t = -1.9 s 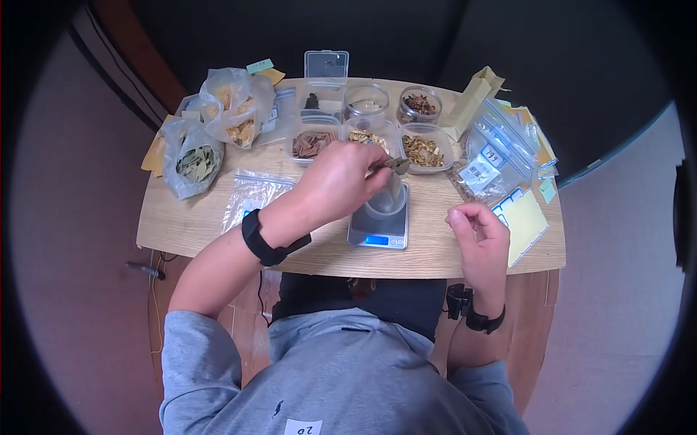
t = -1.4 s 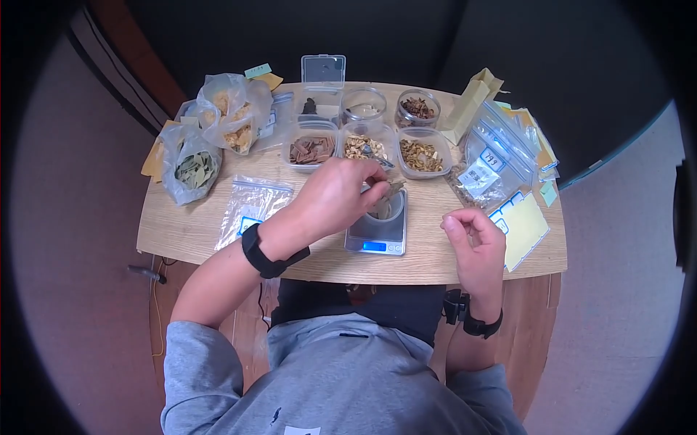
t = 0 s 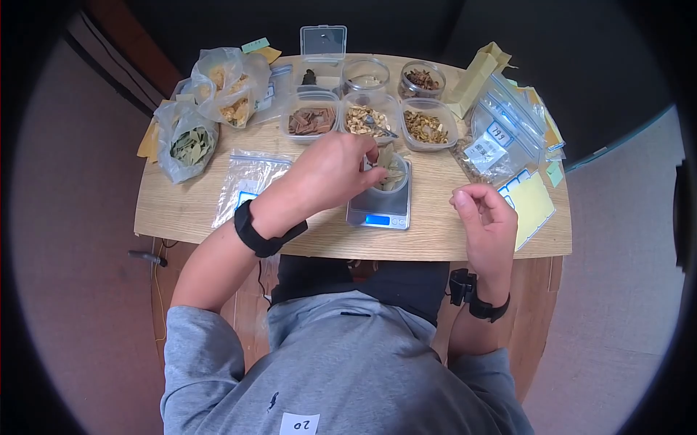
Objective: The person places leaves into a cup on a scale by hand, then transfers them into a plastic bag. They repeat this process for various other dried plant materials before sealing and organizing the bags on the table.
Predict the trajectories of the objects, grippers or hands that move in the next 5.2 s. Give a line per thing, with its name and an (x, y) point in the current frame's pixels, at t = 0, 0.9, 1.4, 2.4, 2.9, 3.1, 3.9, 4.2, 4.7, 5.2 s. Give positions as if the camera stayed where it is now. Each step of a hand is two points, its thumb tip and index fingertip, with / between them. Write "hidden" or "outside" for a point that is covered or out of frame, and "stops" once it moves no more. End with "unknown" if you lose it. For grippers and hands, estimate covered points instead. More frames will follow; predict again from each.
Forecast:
bunch of dried bay leaves: (388, 169) (385, 167) (385, 167) (385, 164) (383, 170) (383, 169) (366, 141) (360, 136) (371, 139) (358, 143)
left hand: (378, 170)/(365, 163) (174, 145)/(171, 135) (205, 143)/(192, 129) (224, 140)/(217, 128) (332, 164)/(330, 141) (365, 168)/(362, 148) (352, 146)/(345, 146) (350, 143)/(342, 146) (362, 150)/(363, 154) (348, 149)/(340, 161)
right hand: (455, 196)/(456, 193) (461, 196)/(459, 196) (460, 197)/(458, 198) (385, 155)/(384, 138) (388, 157)/(394, 154) (387, 157)/(393, 153) (394, 175)/(402, 178) (417, 161)/(426, 162) (379, 152)/(382, 159) (394, 173)/(393, 165)

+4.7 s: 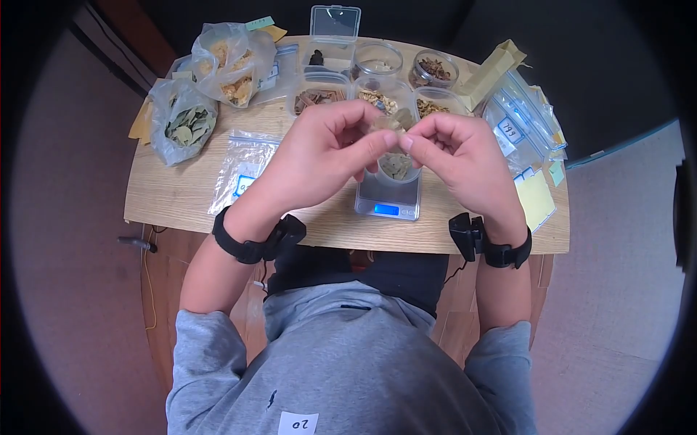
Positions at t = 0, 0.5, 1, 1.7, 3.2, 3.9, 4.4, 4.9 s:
bunch of dried bay leaves: (392, 125) (377, 129) (376, 130) (394, 130) (193, 133) hidden hidden hidden
clear zip bag labelled 0.1: (242, 172) (242, 172) (242, 172) (242, 172) (242, 172) (242, 172) (242, 172) (240, 190)
left hand: (388, 137)/(387, 141) (371, 134)/(360, 147) (369, 136)/(360, 142) (385, 137)/(401, 129) (183, 128)/(178, 130) (167, 116)/(155, 105) (250, 149)/(254, 142) (252, 143)/(251, 142)
right hand: (405, 140)/(405, 147) (410, 162)/(409, 154) (416, 156)/(414, 156) (417, 128)/(416, 130) (481, 157)/(479, 165) (484, 173)/(481, 179) (391, 252)/(395, 246) (349, 274)/(353, 265)

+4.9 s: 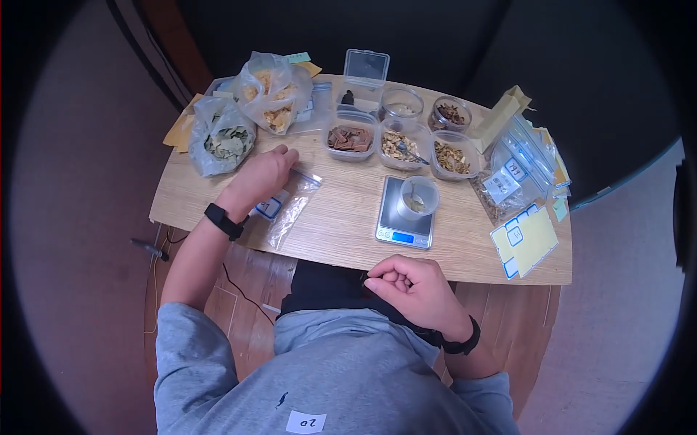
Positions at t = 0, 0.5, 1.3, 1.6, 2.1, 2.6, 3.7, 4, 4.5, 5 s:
small translucent plastic cup: (417, 198) (417, 198) (417, 198) (417, 198) (417, 198) (418, 198) (368, 214) (422, 191) (416, 201) (414, 199)
clear zip bag labelled 0.1: (279, 204) (293, 213) (348, 277) (352, 276) (354, 274) (357, 233) (352, 231) (350, 227) (354, 231) (371, 242)
left hand: (287, 167)/(287, 166) (298, 198)/(303, 189) (329, 292)/(340, 265) (359, 328)/(356, 216) (362, 308)/(354, 216) (369, 272)/(346, 168) (398, 265)/(344, 158) (388, 271)/(328, 162) (381, 276)/(328, 165) (398, 290)/(345, 183)
right hand: (370, 284)/(373, 278) (363, 270)/(366, 259) (369, 254)/(371, 237) (352, 256)/(350, 236) (368, 250)/(374, 224) (410, 217)/(444, 184) (381, 238)/(361, 202) (435, 216)/(424, 166) (407, 220)/(430, 185) (393, 267)/(402, 255)

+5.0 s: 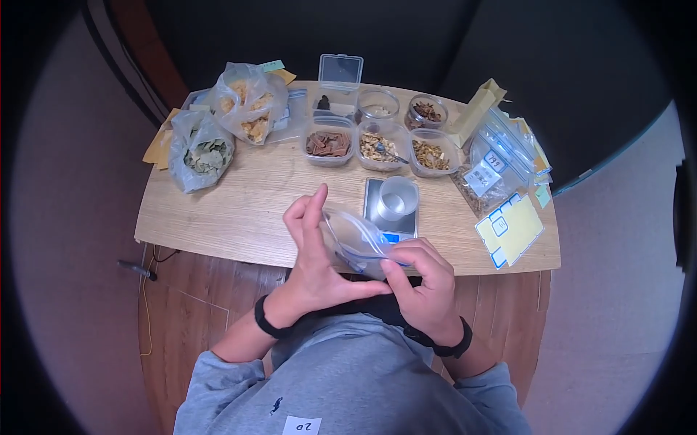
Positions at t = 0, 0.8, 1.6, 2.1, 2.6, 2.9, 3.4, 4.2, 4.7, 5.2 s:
clear zip bag labelled 0.1: (357, 245) (380, 297) (380, 320) (416, 308) (503, 187) (494, 188) (493, 183) (467, 203) stops
zip bag of dried herbs labelled 79.9: (486, 175) (486, 175) (486, 175) (486, 175) (486, 175) (486, 175) (486, 175) (486, 175) (495, 167) (516, 152)
single dried bay leaf: hidden hidden hidden hidden (492, 200) (478, 201) (477, 203) (448, 228) stops
left hand: (389, 290)/(327, 188) (362, 298)/(366, 290) (332, 298)/(328, 300) (377, 292)/(375, 291) (397, 300)/(404, 287) (384, 300)/(388, 287) (370, 250)/(368, 228) (352, 119)/(349, 129) (355, 124)/(350, 133) (358, 126)/(354, 135)
right hand: (382, 268)/(389, 255) (393, 295)/(394, 289) (419, 300)/(416, 295) (431, 318)/(425, 304) (516, 190)/(513, 186) (507, 185)/(507, 186) (516, 177)/(513, 180) (514, 182)/(530, 175) (506, 177)/(511, 176) (540, 150)/(536, 148)

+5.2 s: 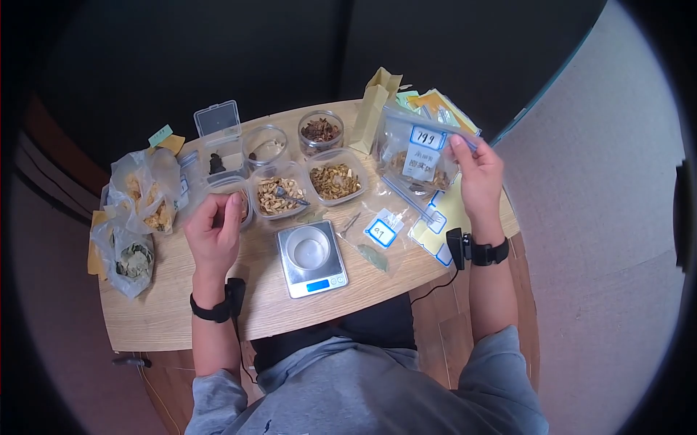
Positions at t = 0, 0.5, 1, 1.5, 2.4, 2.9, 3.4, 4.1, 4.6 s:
zip bag of dried herbs labelled 79.9: (423, 156) (432, 170) (388, 212) (408, 236) (431, 242) (409, 217) (387, 193) (372, 177) (370, 172)
left hand: (237, 197)/(237, 206) (254, 202)/(254, 202) (390, 164)/(380, 208) (429, 210)/(409, 234) (453, 296)/(396, 194) (437, 224)/(410, 202) (400, 192)/(391, 192) (377, 163)/(401, 170) (370, 157)/(392, 165)
right hand: (455, 138)/(450, 134) (477, 141)/(463, 133) (405, 215)/(411, 201) (400, 237)/(397, 228) (471, 197)/(473, 224) (403, 154)/(405, 170) (357, 139)/(363, 154) (401, 192)/(396, 177) (400, 173)/(392, 171)

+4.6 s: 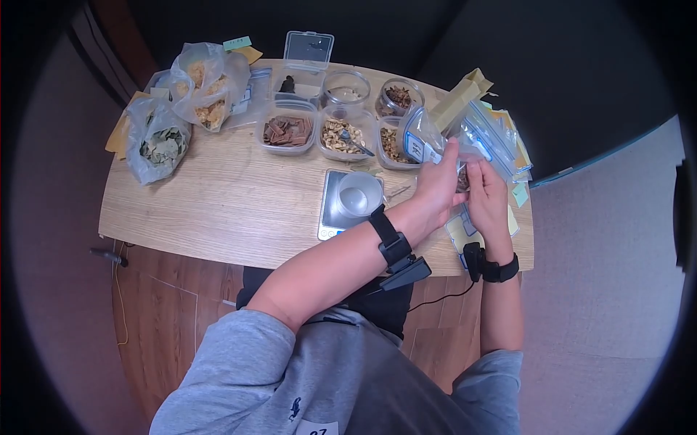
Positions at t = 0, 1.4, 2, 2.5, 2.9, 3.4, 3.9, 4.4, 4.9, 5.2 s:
zip bag of dried herbs labelled 79.9: (439, 152) (442, 146) (442, 136) (440, 127) (441, 126) (439, 122) (434, 116) stops
left hand: (450, 137)/(460, 155) (420, 110)/(424, 94) (416, 105)/(412, 104) (409, 99)/(407, 100) (406, 101)/(401, 102) (404, 99)/(398, 100) (395, 94)/(389, 95) (396, 97)/(391, 99) (394, 99)/(387, 101) (390, 100)/(386, 102)
right hand: (469, 163)/(461, 159) (462, 146)/(456, 144) (451, 155)/(461, 139) (459, 142)/(465, 129) (465, 135)/(471, 125) (475, 125)/(472, 127) (471, 118)/(468, 120) (476, 115)/(474, 120) (477, 117)/(475, 115) (485, 129)/(481, 127)

